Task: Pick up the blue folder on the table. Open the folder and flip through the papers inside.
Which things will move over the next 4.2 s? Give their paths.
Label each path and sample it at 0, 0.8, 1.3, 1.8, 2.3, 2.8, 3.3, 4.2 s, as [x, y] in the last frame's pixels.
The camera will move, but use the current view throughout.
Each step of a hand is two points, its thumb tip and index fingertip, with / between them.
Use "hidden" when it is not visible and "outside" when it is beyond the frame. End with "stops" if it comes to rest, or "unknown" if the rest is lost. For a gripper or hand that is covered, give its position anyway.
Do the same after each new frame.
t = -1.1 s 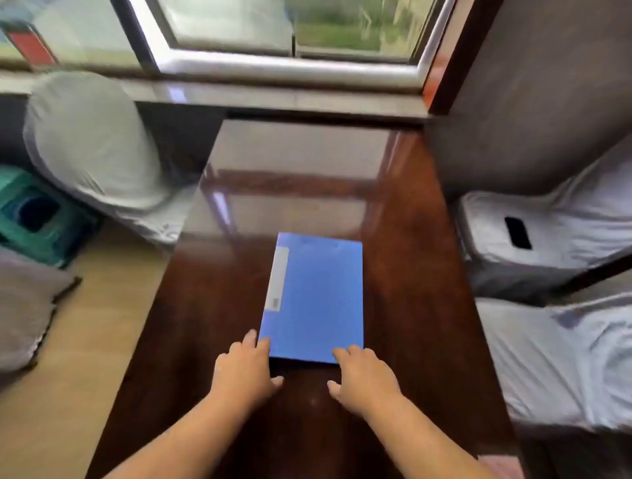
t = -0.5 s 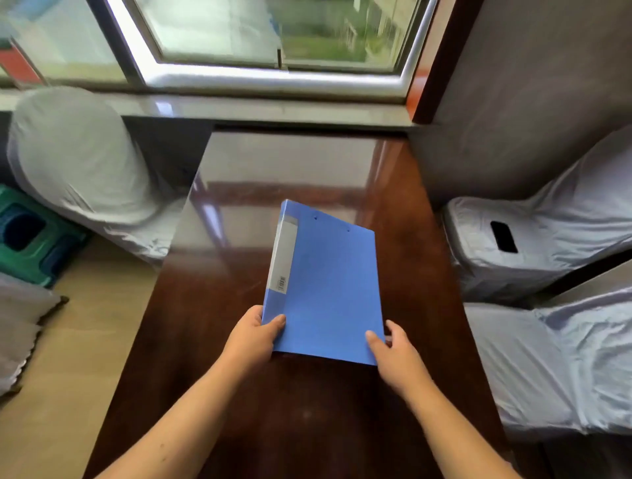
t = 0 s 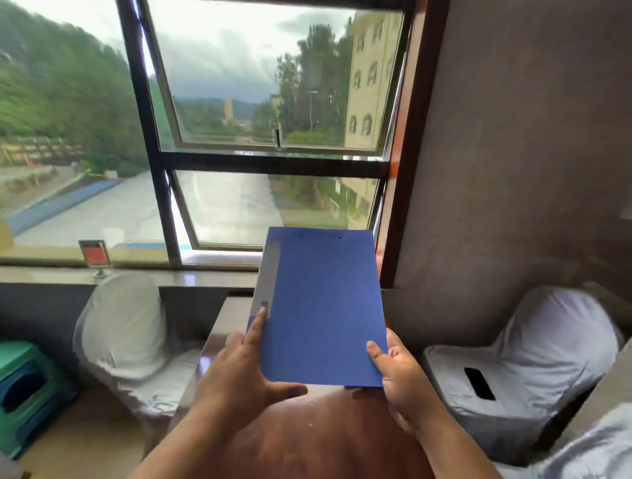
blue folder: [320, 306] [270, 315] [263, 279] [265, 283] [288, 280] [274, 269] [283, 265] [261, 264]
clipped drink menu pages: hidden [339, 322] [346, 288] [331, 286] [323, 269] [308, 262] [312, 262] [289, 263]
left hand: [309, 391]/[259, 302] [216, 336]/[238, 371] [218, 330]/[237, 363] [359, 358]/[336, 310] [228, 283]/[242, 301] [359, 343]/[340, 292] [301, 287]/[298, 303] [348, 331]/[342, 317]
right hand: [366, 343]/[361, 326] [381, 343]/[376, 333] [396, 330]/[385, 317] [380, 333]/[364, 323] [417, 324]/[398, 313] [402, 312]/[381, 304] [410, 307]/[392, 307] [391, 306]/[369, 301]

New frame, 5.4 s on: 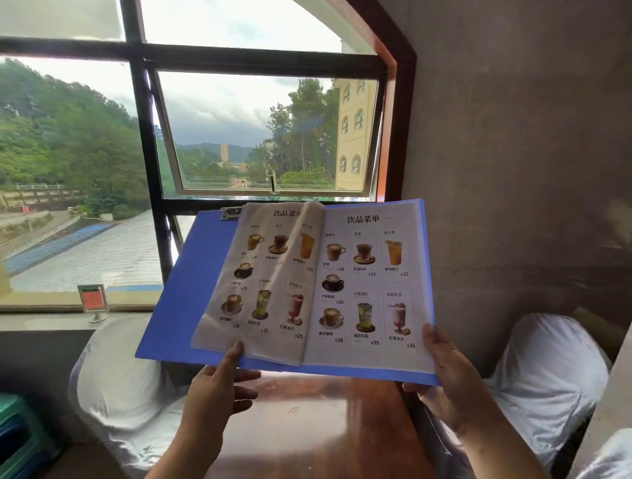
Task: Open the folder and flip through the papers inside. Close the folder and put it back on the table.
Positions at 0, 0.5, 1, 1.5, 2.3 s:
blue folder: [291, 291] [283, 295] [330, 302] [330, 301] outside
left hand: [238, 343]/[247, 367] [225, 338]/[224, 339] [279, 341]/[268, 323] [273, 339]/[265, 324] outside
right hand: [421, 326]/[399, 320] [416, 325]/[393, 321] [395, 326]/[369, 320] [386, 324]/[375, 307] outside

